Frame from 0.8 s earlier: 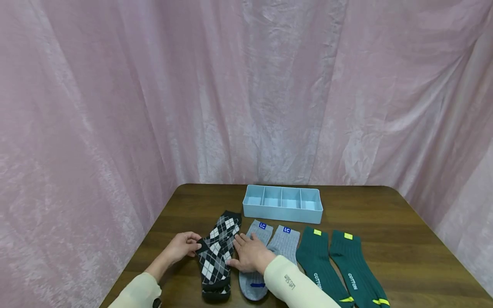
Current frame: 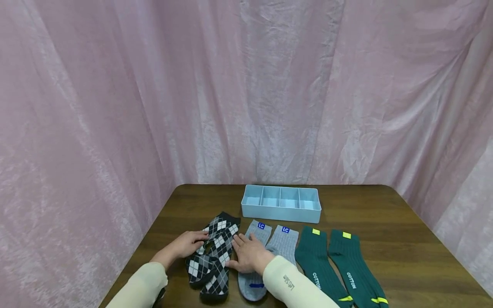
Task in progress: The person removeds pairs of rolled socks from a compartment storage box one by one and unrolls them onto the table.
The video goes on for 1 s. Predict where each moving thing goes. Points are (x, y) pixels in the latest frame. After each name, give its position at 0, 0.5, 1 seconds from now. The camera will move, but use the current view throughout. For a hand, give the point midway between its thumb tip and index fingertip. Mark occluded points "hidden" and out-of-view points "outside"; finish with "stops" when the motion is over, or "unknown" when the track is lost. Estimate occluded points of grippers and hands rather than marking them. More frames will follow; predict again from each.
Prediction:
black argyle sock: (206, 247) (196, 247) (192, 253)
left hand: (204, 239) (200, 250) (194, 264)

